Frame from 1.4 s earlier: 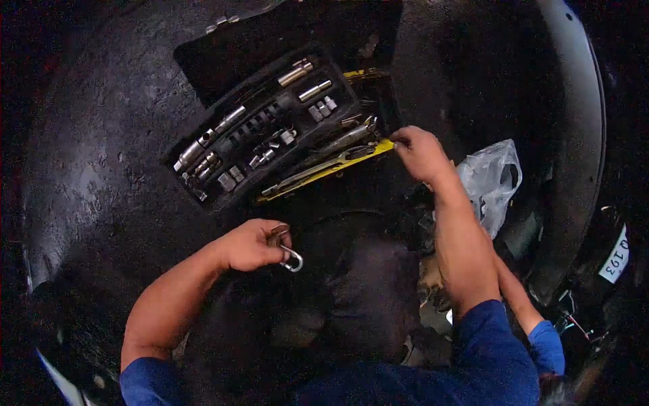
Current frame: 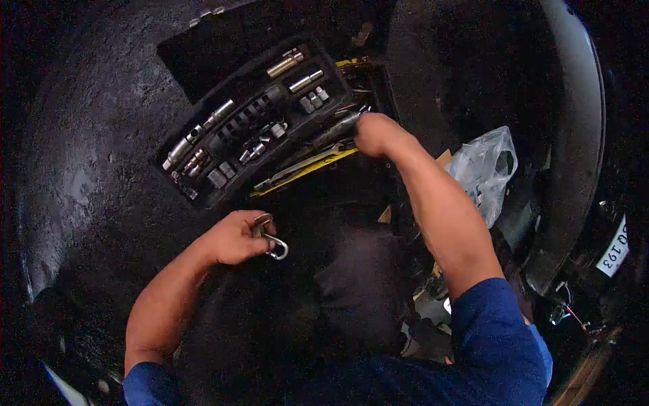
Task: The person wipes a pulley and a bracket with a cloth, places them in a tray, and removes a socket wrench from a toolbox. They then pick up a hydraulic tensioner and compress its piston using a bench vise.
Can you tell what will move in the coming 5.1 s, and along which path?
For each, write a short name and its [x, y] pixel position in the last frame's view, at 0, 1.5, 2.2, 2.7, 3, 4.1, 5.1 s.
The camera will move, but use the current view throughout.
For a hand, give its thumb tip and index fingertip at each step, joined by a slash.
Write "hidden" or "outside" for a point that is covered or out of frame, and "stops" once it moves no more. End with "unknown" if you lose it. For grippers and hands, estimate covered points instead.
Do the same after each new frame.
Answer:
black socket tray: [251, 124] [251, 124] [251, 124] [252, 126] [301, 134] [314, 132] hidden
black and yellow toolbox: [309, 147] [309, 147] [309, 147] [309, 147] [309, 147] [305, 102] [347, 130]
carabiner with keys: [273, 242] [256, 243] [193, 231] [186, 226] [207, 222] [173, 88] [361, 194]
left hand: [271, 248]/[270, 239] [258, 247]/[256, 238] [193, 239]/[194, 227] [185, 232]/[176, 198] [206, 232]/[203, 195] [163, 93]/[162, 46] [365, 206]/[359, 183]
right hand: [362, 140]/[363, 136] [393, 125]/[395, 123] [286, 69]/[278, 65] [257, 124]/[252, 119] [323, 138]/[315, 123] [378, 201]/[382, 184] [365, 197]/[359, 179]

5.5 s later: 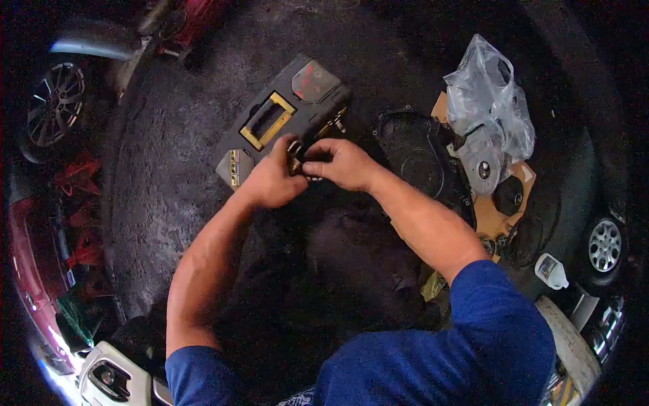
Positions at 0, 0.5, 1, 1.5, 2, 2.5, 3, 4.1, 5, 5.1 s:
carabiner with keys: [299, 162] [310, 183] [318, 183] [332, 185] [315, 164] hidden hidden [308, 177] stops
small brass padlock: [295, 149] [329, 165] [331, 156] [336, 154] [311, 156] [313, 160] [317, 159] [307, 166] stops
left hand: [303, 179]/[294, 136] [314, 198]/[316, 183] [322, 193]/[315, 180] [286, 128]/[276, 113] [289, 123]/[277, 106] [294, 128]/[279, 108] [302, 150]/[280, 109] [297, 151]/[280, 111] stops
right hand: [307, 168]/[308, 158] [334, 148]/[332, 156] [326, 158]/[314, 160] [335, 165]/[329, 167] [315, 170]/[320, 157] [314, 176]/[319, 169] [323, 169]/[328, 161] [305, 172]/[308, 168] stops

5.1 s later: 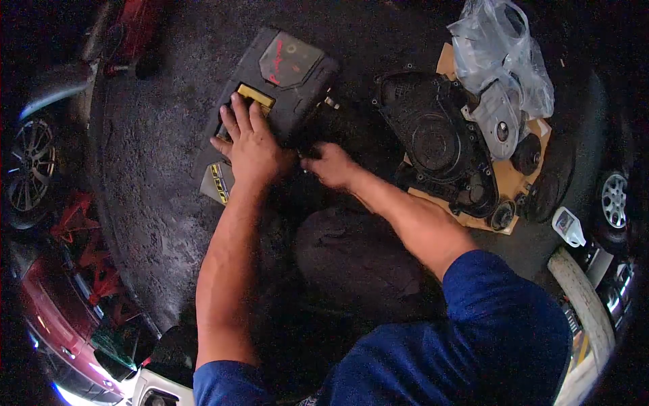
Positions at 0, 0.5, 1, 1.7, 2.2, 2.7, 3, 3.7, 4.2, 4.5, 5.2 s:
carabiner with keys: [306, 170] [314, 166] [323, 167] [328, 147] [321, 138] [299, 151] [218, 236] outside hidden hidden hidden
left hand: [285, 148]/[252, 105] [286, 148]/[252, 105] [286, 147]/[253, 105] [287, 149]/[252, 105] [281, 147]/[251, 105] [302, 209]/[280, 183] [295, 280]/[255, 262] [199, 397]/[185, 383] unknown
right hand: [301, 163]/[304, 156] [311, 160]/[314, 147] [319, 159]/[320, 144] [320, 134]/[331, 102] [315, 123]/[321, 122] [338, 99]/[303, 102] [256, 176]/[216, 187] unknown

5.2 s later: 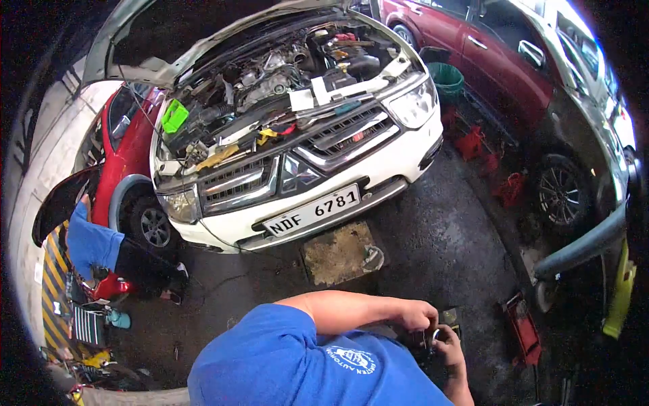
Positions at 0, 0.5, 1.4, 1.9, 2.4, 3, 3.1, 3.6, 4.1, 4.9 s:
carabiner with keys: [434, 338] [429, 350] [444, 269] [447, 214] [477, 209] hidden hidden hidden hidden hidden
silver hydraulic tensioner: [371, 256] [371, 256] [371, 256] [371, 256] [371, 256] [371, 256] [371, 256] [371, 256] [364, 255] [218, 353]
left hand: [424, 328]/[433, 330] [407, 329]/[418, 333] [390, 263]/[405, 262] [450, 212]/[455, 209] [453, 205]/[454, 200] [417, 229]/[417, 224] [406, 235]/[407, 229] [385, 306]/[384, 305] [385, 310]/[384, 311] [219, 359]/[222, 348]
right hand: [431, 343]/[433, 330] [426, 356]/[432, 344] [394, 270]/[391, 259] [451, 218]/[436, 212] [477, 213]/[471, 216] [448, 222]/[445, 229] [437, 231]/[434, 239] [375, 261]/[370, 257] [368, 255]/[359, 249] [234, 344]/[218, 345]

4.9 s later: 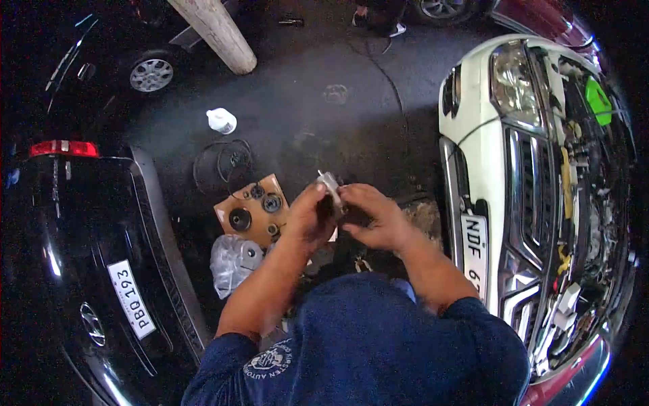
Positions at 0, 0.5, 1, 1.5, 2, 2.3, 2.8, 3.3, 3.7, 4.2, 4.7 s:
silver hydraulic tensioner: [331, 191] [299, 20] outside outside outside outside outside outside outside outside outside
left hand: [319, 186]/[336, 178] [280, 18]/[306, 14] outside outside outside outside outside outside outside outside outside
right hand: [352, 221]/[348, 196] [316, 15]/[304, 21] outside outside outside outside outside outside outside outside outside

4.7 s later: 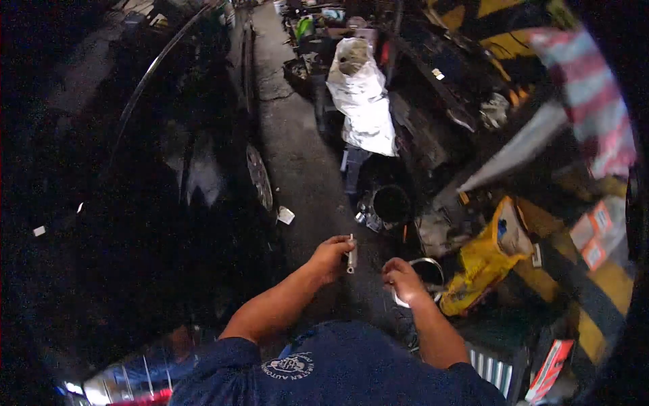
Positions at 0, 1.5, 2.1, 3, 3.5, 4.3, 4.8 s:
silver hydraulic tensioner: [351, 255] [304, 29] [312, 22] [319, 25] [315, 27] [311, 29] [312, 32]
bench vise handle: hidden hidden [300, 26] [298, 59] [297, 44] stops
left hand: [354, 244]/[354, 238] [304, 26]/[306, 30] [312, 20]/[315, 22] [319, 23]/[323, 25] [317, 24]/[320, 27] [315, 27]/[315, 30] [314, 30]/[315, 32]
right hand: [390, 274]/[387, 270] [311, 35]/[310, 40] [318, 49]/[316, 52] [294, 66]/[294, 67] [285, 41]/[297, 41] [288, 51]/[298, 56] [284, 44]/[296, 50]

